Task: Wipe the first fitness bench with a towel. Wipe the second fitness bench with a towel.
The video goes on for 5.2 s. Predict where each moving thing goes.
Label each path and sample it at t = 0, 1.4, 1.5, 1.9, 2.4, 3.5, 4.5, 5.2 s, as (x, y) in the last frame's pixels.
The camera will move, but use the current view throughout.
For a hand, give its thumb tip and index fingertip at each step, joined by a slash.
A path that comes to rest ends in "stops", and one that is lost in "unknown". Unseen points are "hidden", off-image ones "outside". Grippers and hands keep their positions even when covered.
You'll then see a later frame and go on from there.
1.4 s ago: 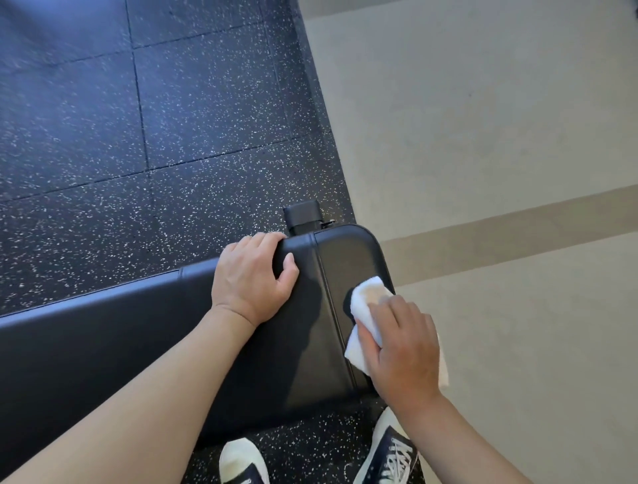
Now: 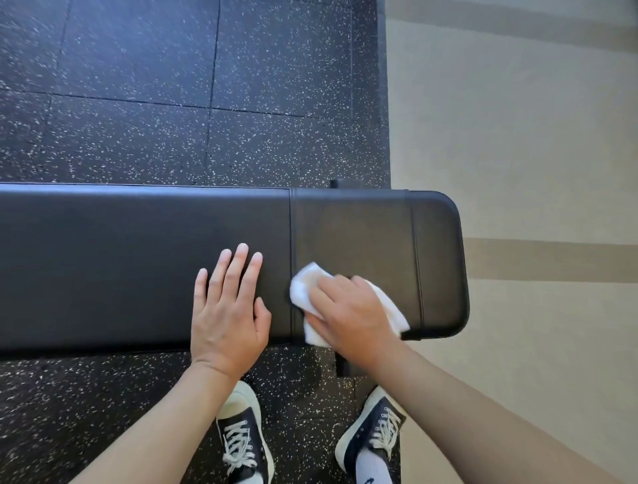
white towel: (329, 299) (565, 365) hidden hidden hidden hidden hidden hidden
left hand: (254, 299)/(250, 255) outside unknown
right hand: (314, 302)/(325, 304) (575, 266)/(600, 300) unknown

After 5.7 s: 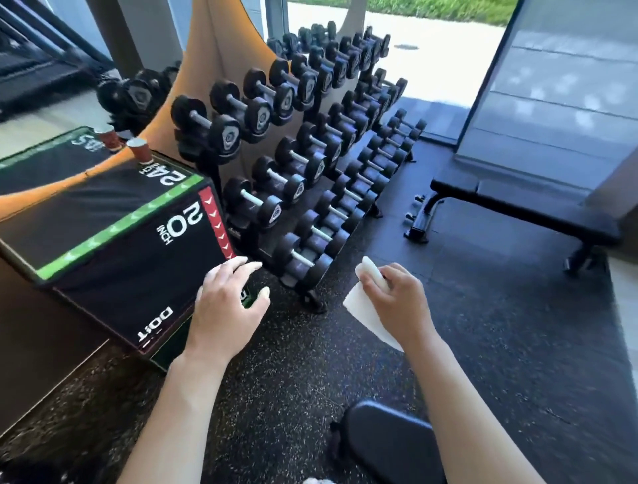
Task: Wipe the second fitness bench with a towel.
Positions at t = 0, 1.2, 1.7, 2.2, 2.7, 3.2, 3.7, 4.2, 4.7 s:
white towel: (368, 301) (407, 168) (427, 138) (502, 130) (521, 119) (520, 83) (518, 77) (522, 85) (492, 111)
left hand: (264, 288)/(258, 265) (347, 142)/(348, 128) (385, 114)/(386, 106) (453, 108)/(454, 99) (475, 96)/(470, 93) (482, 75)/(481, 69) (483, 72)/(482, 68) (489, 69)/(483, 71) (465, 98)/(460, 102)
right hand: (363, 273)/(376, 296) (413, 150)/(416, 168) (434, 122)/(433, 139) (507, 115)/(508, 131) (526, 106)/(525, 117) (527, 70)/(524, 80) (523, 67)/(521, 73) (525, 76)/(523, 82) (494, 105)/(493, 110)

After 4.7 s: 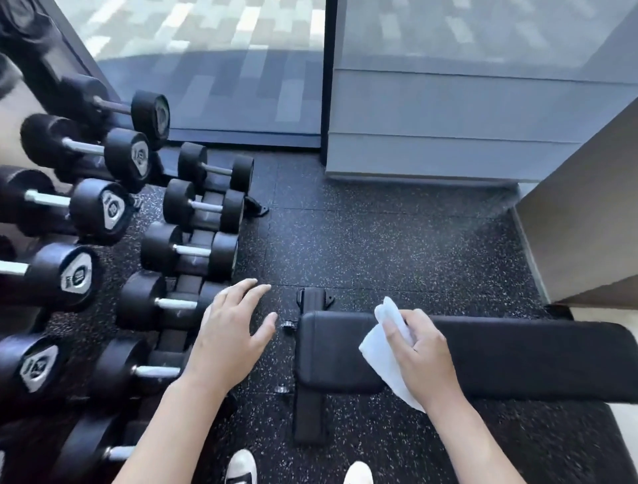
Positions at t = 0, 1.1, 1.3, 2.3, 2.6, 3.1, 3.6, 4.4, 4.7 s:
white towel: (386, 348) (309, 321) (306, 320) (308, 376) (316, 337) (319, 384) (316, 334) (334, 325) (364, 322)
left hand: (274, 314)/(268, 288) (300, 356)/(291, 333) (305, 374)/(294, 342) (304, 383)/(294, 349) (302, 390)/(294, 345) (300, 378)/(295, 343) (296, 357)/(297, 334) (318, 339)/(312, 320) (318, 339)/(311, 320)
right hand: (385, 315)/(387, 329) (307, 316)/(315, 317) (305, 316)/(311, 320) (303, 376)/(304, 369) (311, 333)/(314, 331) (315, 383)/(319, 383) (313, 331)/(318, 330) (333, 322)/(337, 320) (364, 314)/(367, 320)

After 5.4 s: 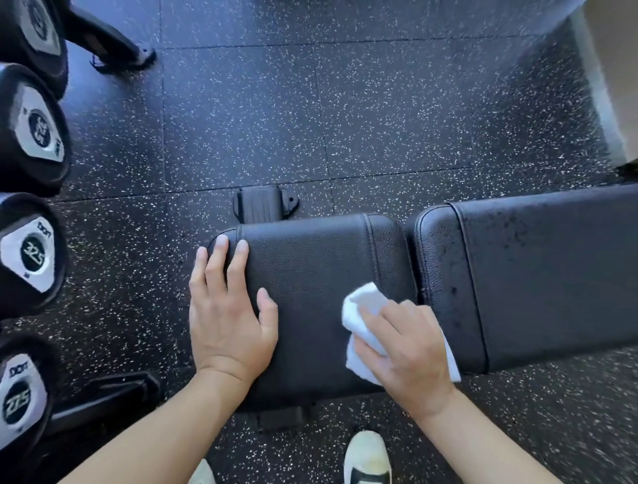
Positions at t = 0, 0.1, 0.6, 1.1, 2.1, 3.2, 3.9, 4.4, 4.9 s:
white towel: (373, 329) (364, 305) (354, 282) (383, 278) (286, 232) (244, 228) (238, 230) (205, 267) (204, 283)
left hand: (259, 290)/(235, 246) (259, 290)/(236, 246) (259, 291)/(236, 246) (261, 289)/(238, 245) (252, 291)/(235, 245) (259, 300)/(242, 260) (261, 309)/(258, 277) (271, 387)/(262, 345) (272, 414)/(277, 367)
right hand: (367, 316)/(368, 315) (357, 292)/(360, 290) (347, 273)/(355, 268) (381, 262)/(391, 254) (273, 208)/(294, 225) (225, 211)/(248, 227) (210, 225)/(238, 227) (173, 287)/(205, 265) (171, 302)/(201, 275)

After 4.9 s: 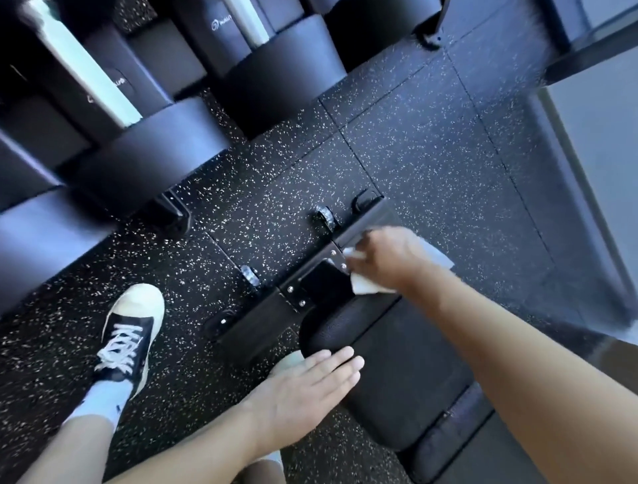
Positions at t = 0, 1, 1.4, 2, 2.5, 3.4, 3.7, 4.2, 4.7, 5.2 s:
white towel: (371, 269) (444, 355) (431, 366) (386, 436) (387, 436) (332, 391) (378, 434) (326, 384) outside (459, 432)
left hand: (321, 387)/(351, 365) (401, 329)/(421, 305) (412, 322)/(437, 300) (392, 364)/(423, 364) (396, 395)/(426, 404) (394, 388)/(423, 398) (393, 389)/(423, 400) (393, 389)/(422, 398) (396, 399)/(421, 399) (446, 394)/(466, 378)
right hand: (342, 254)/(367, 258) (438, 350)/(449, 346) (430, 361)/(433, 365) (387, 440)/(388, 449) (388, 435)/(389, 449) (342, 402)/(338, 398) (385, 461)/(378, 448) (339, 396)/(338, 388) outside (465, 426)/(467, 434)

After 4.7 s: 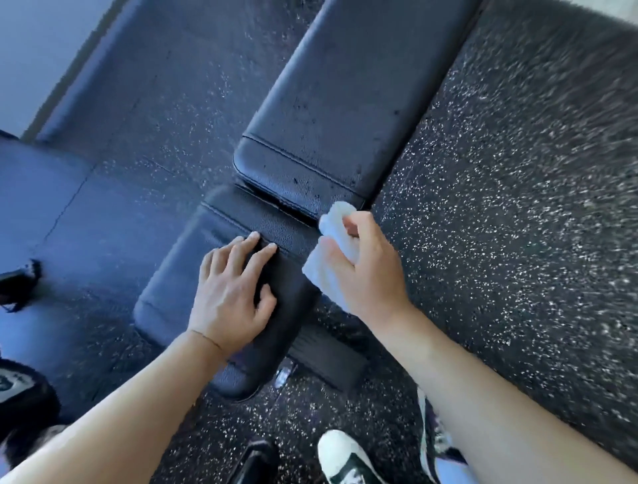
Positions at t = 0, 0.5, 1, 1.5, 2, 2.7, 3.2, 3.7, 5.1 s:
white towel: (333, 251) (292, 183) (260, 161) (305, 186) (263, 133) (276, 148) (289, 70) (317, 41) (376, 87)
left hand: (267, 284)/(268, 246) (256, 217)/(240, 193) (257, 218)/(240, 192) (257, 218)/(239, 193) (258, 218)/(239, 194) (256, 191)/(243, 177) (277, 176)/(250, 155) stops
right hand: (327, 240)/(341, 228) (282, 182)/(292, 172) (247, 154)/(252, 150) (299, 182)/(306, 178) (250, 125)/(255, 120) (267, 140)/(260, 129) (279, 60)/(284, 56) (313, 35)/(316, 33) (377, 75)/(370, 79)

